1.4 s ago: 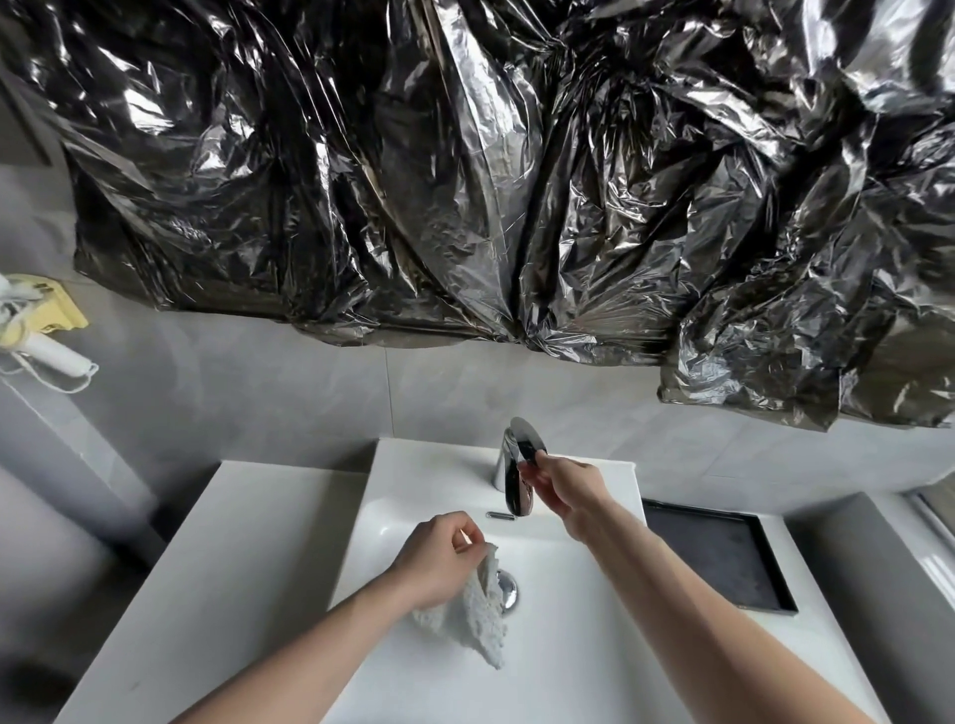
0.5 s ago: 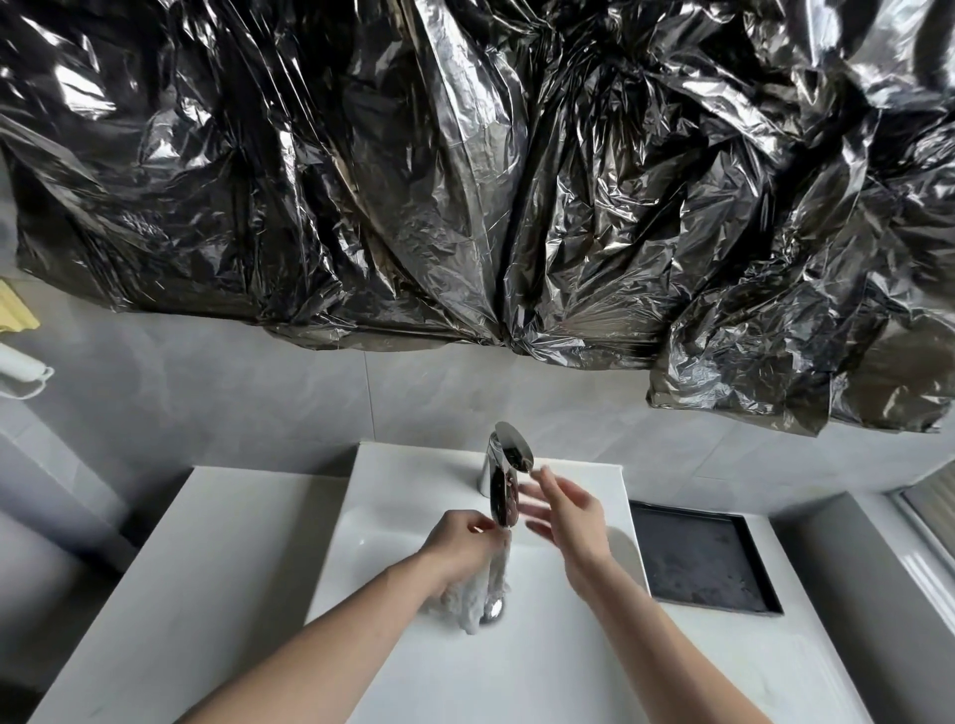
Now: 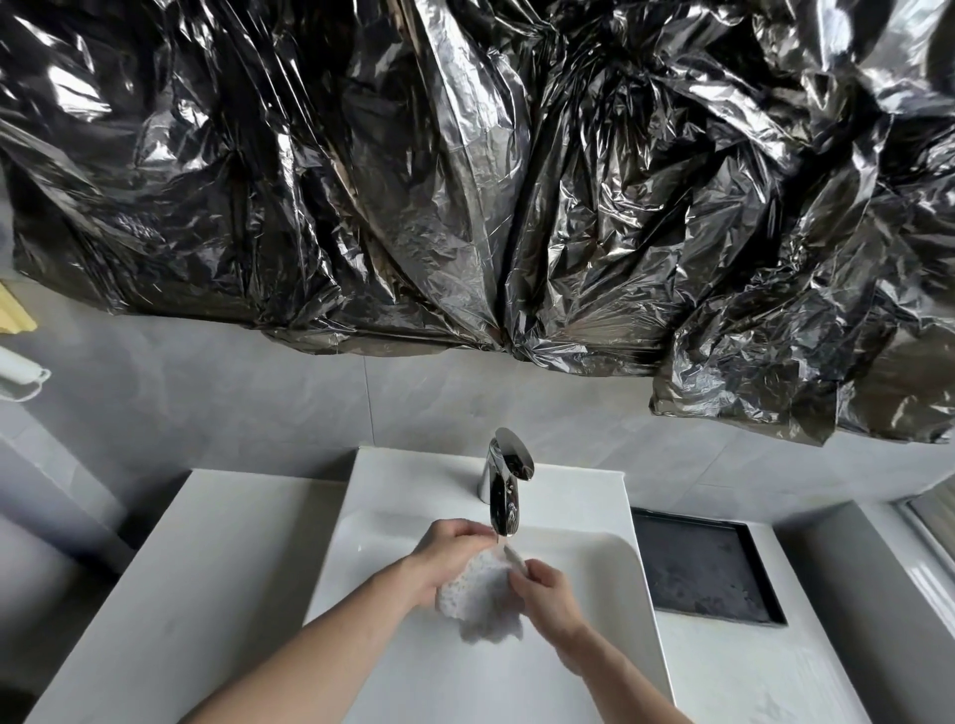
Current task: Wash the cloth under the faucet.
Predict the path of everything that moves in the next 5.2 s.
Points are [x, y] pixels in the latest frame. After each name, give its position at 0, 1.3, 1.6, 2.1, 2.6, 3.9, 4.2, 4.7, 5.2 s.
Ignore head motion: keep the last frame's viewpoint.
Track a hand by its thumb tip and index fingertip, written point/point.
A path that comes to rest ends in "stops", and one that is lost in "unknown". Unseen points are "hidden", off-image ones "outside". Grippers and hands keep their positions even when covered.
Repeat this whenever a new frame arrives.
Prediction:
small grey cloth: [482, 596] [480, 565] [494, 570] [478, 578] [490, 569] stops
left hand: [499, 544]/[495, 544] [441, 569]/[437, 546] [482, 553]/[475, 557] [457, 538]/[476, 538] [491, 593]/[487, 549] [486, 543]/[494, 551] [481, 562]/[492, 563] [471, 554]/[478, 553] [482, 530]/[483, 563]
right hand: [511, 576]/[519, 591] [508, 565]/[499, 549] [490, 547]/[491, 542] [487, 600]/[482, 591] [490, 567]/[495, 565] [508, 543]/[507, 554] [487, 555]/[477, 566] [502, 588]/[487, 592] [489, 600]/[507, 572]

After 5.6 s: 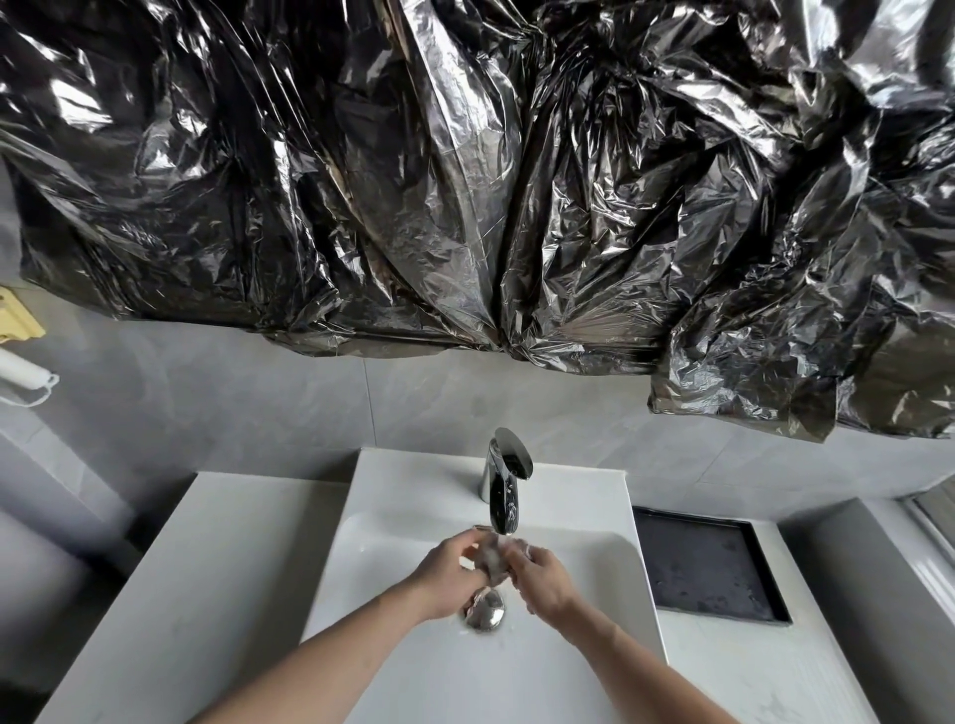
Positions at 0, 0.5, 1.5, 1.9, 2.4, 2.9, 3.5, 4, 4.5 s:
small grey cloth: [492, 560] [493, 579] [491, 583] [499, 563] [499, 561] [495, 571] [491, 561] [497, 558] [499, 573]
left hand: [490, 582]/[503, 554] [497, 539]/[484, 569] [491, 537]/[473, 579] [482, 561]/[482, 554] [493, 588]/[492, 550] [485, 538]/[482, 560] [468, 571]/[452, 556] [480, 554]/[487, 540] [464, 586]/[491, 541]
right hand: [508, 549]/[504, 579] [505, 540]/[495, 574] [503, 538]/[509, 576] [523, 552]/[517, 572] [516, 539]/[510, 546] [516, 581]/[514, 557] [518, 562]/[504, 565] [517, 560]/[510, 556] [510, 562]/[497, 574]

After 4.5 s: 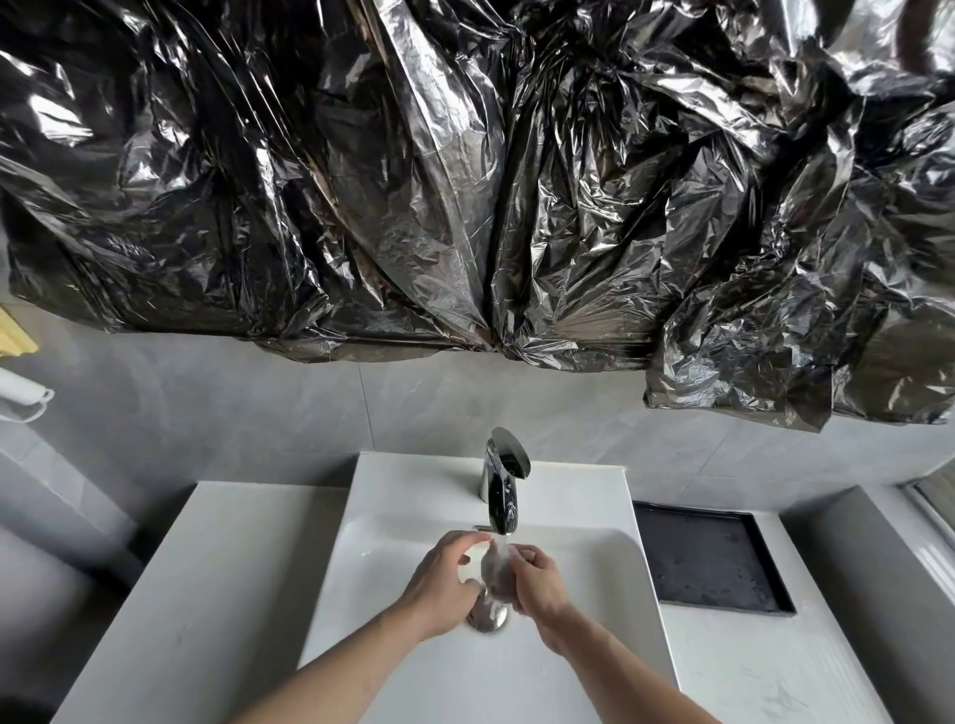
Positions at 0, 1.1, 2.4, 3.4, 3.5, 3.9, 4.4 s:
small grey cloth: [500, 573] [499, 583] [497, 589] [523, 575] [530, 579] [502, 618] [496, 560]
left hand: [466, 587]/[491, 541] [494, 549]/[478, 582] [469, 560]/[472, 556] [491, 524]/[534, 472] [483, 555]/[540, 510] [480, 615]/[542, 555] [468, 534]/[484, 530]
right hand: [511, 562]/[499, 574] [507, 546]/[494, 559] [487, 601]/[487, 586] [507, 620]/[525, 591] [515, 620]/[531, 593] [491, 626]/[504, 601] [506, 570]/[503, 586]

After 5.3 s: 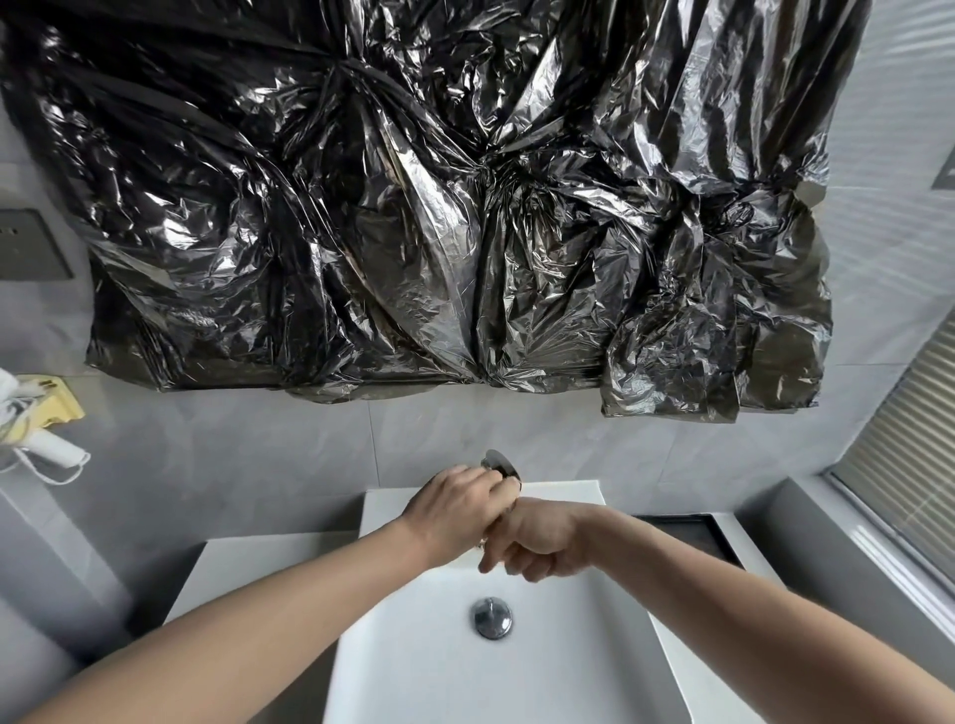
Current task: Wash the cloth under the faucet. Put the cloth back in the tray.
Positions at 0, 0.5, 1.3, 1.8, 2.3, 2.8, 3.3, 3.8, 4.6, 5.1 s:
small grey cloth: [503, 536] [504, 535] [494, 534] [500, 548] [496, 581] [524, 659] [568, 698] outside outside outside
left hand: [478, 521]/[497, 502] [481, 536]/[485, 534] [471, 525]/[477, 519] [496, 570]/[496, 585] [503, 596]/[481, 589] [485, 640]/[499, 629] outside/[508, 681] outside outside outside
right hand: [492, 576]/[511, 528] [523, 538]/[511, 537] [511, 566]/[506, 562] [520, 546]/[512, 554] [505, 585]/[512, 553] [553, 625]/[552, 672] [587, 696]/[595, 714] outside outside outside

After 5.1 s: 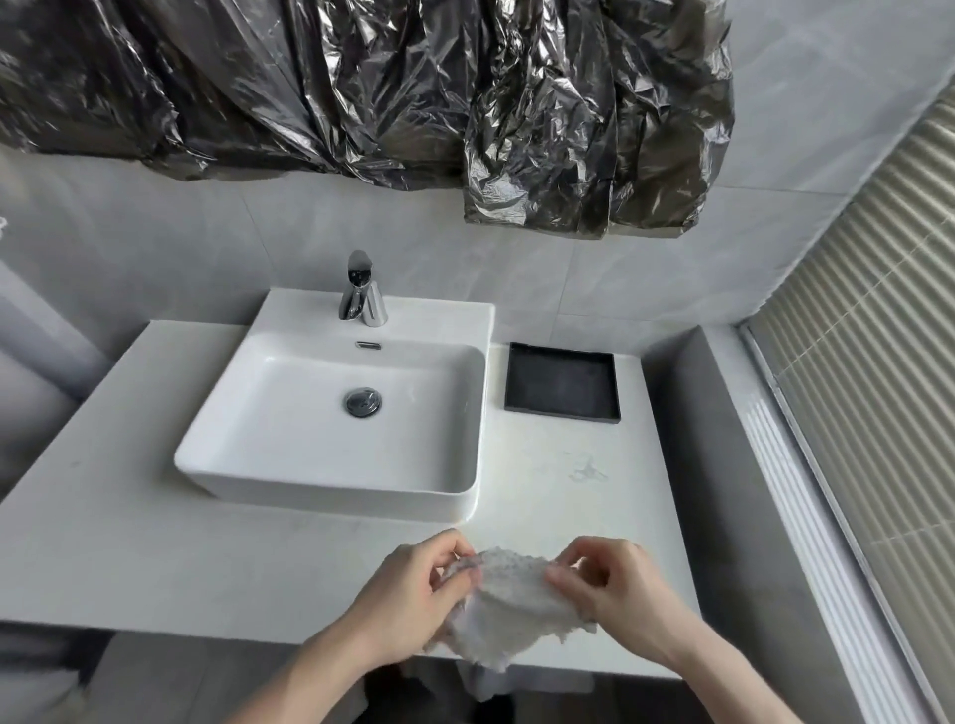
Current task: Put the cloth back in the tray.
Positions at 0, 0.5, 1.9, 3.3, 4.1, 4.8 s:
small grey cloth: [504, 605] [529, 582] [527, 575] [522, 528] [572, 402] [561, 373]
left hand: [482, 569]/[470, 574] [473, 527]/[496, 524] [467, 601]/[502, 576] [485, 520]/[496, 488] [548, 387]/[546, 387] [535, 392]/[541, 371]
right hand: [547, 565]/[560, 585] [596, 543]/[574, 541] [573, 567]/[575, 571] [535, 528]/[531, 523] [588, 406]/[586, 406] [586, 387]/[590, 360]

